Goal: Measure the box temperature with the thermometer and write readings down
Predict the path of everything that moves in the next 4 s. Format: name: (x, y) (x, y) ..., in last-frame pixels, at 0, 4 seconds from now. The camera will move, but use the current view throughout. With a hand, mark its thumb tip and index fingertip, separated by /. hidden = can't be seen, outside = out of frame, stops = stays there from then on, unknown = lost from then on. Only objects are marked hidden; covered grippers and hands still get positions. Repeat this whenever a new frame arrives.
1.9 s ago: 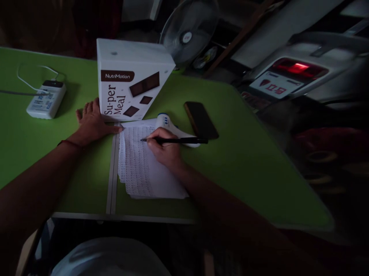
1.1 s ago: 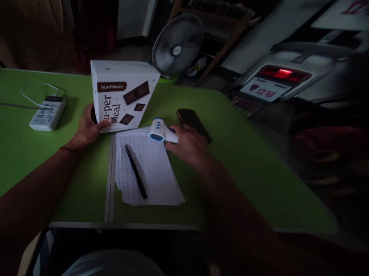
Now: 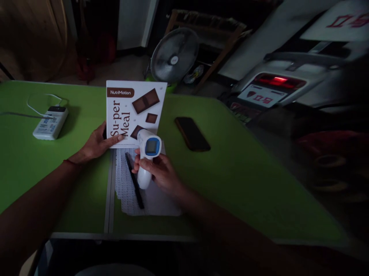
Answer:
white NutriMotion Super Meal box: (134, 113) (126, 110)
white and blue infrared thermometer: (147, 156) (172, 147)
black pen: (134, 181) (166, 158)
left hand: (125, 137)/(120, 129) (115, 140)/(108, 120)
right hand: (138, 160)/(137, 159) (146, 155)/(145, 155)

